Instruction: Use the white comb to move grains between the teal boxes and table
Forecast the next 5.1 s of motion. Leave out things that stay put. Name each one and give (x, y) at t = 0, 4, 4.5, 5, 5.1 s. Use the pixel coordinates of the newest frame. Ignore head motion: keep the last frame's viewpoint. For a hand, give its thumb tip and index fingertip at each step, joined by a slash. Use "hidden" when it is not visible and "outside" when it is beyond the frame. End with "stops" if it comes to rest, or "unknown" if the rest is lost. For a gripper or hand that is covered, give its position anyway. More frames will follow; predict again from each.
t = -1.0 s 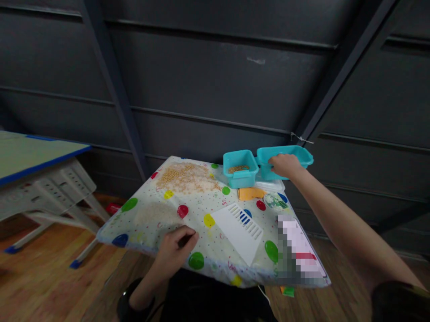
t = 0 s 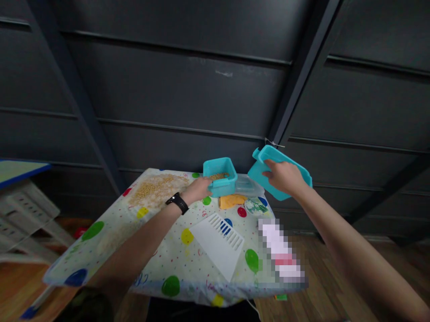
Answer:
wide teal plastic box: (280, 174) hidden outside outside outside
white comb scraper: (219, 243) (178, 226) (176, 229) (179, 230) (177, 234)
right hand: (266, 172)/(266, 166) (189, 211)/(189, 209) (184, 215)/(183, 212) stops

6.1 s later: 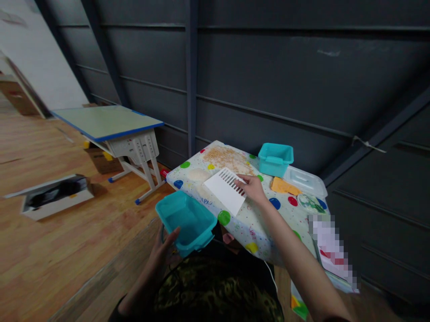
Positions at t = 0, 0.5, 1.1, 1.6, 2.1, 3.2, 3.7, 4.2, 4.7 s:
white comb scraper: (226, 190) (220, 191) (227, 198) (225, 197) (220, 191) (214, 186) (211, 187) (234, 181) (231, 176)
right hand: (233, 183)/(229, 178) (228, 183)/(224, 179) (234, 189)/(231, 185) (233, 188)/(230, 184) (229, 182)/(224, 178) (222, 177)/(218, 174) (219, 178)/(215, 175) (242, 172)/(240, 170) (239, 168)/(237, 165)

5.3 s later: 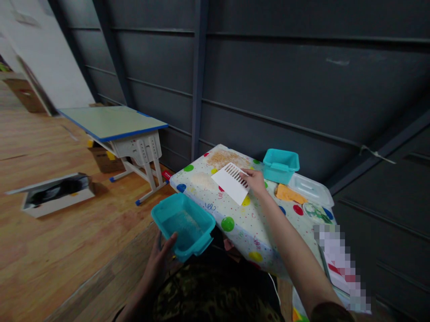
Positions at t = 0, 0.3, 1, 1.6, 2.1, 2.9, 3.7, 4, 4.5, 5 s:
white comb scraper: (232, 182) (232, 190) (229, 200) (227, 205) (233, 190) (220, 198) (232, 177) (228, 178) (225, 186) (223, 190)
right hand: (238, 173)/(237, 171) (241, 182)/(238, 178) (239, 189)/(235, 185) (237, 194)/(233, 190) (243, 182)/(239, 179) (230, 188)/(225, 185) (241, 169)/(239, 166) (236, 170)/(234, 167) (232, 176)/(230, 173) (233, 181)/(230, 178)

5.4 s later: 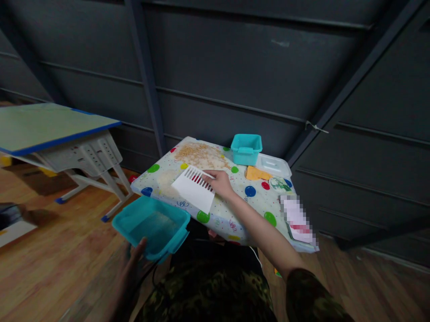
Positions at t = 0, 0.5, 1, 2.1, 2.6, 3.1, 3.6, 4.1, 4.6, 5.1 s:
white comb scraper: (194, 187) (190, 187) (190, 192) (186, 185) (184, 183) (180, 185) stops
left hand: (147, 236)/(138, 231) (147, 235)/(139, 231) (150, 234)/(139, 230) (146, 237)/(134, 233) (145, 236)/(133, 233) (145, 236)/(131, 234) stops
right hand: (204, 175)/(199, 173) (200, 177)/(195, 175) (199, 178)/(194, 176) (193, 172)/(189, 169) (191, 171)/(187, 169) (187, 171)/(183, 169) (186, 170)/(183, 168) (185, 171)/(182, 169) (185, 172)/(182, 170) (186, 169)/(185, 166)

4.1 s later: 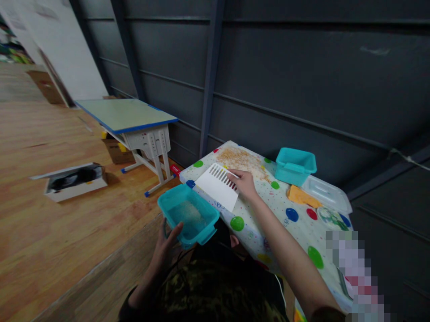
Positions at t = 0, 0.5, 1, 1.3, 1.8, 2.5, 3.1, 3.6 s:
white comb scraper: (218, 185) (217, 187) (219, 185) (238, 167) (227, 159) (221, 167) (216, 165) (217, 172)
right hand: (226, 174)/(223, 171) (226, 175)/(223, 172) (228, 172)/(226, 169) (247, 158)/(246, 154) (235, 158)/(229, 153) (230, 167)/(224, 162) (225, 161)/(220, 157) (227, 170)/(220, 167)

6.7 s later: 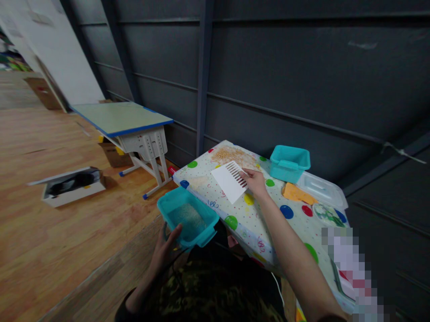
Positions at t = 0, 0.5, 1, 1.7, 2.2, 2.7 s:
white comb scraper: (230, 180) (224, 188) (220, 189) (215, 189) (215, 178) (205, 185)
right hand: (238, 172)/(236, 171) (228, 181)/(228, 177) (227, 180)/(226, 176) (219, 179)/(218, 177) (222, 169)/(220, 167) (213, 175)/(209, 173)

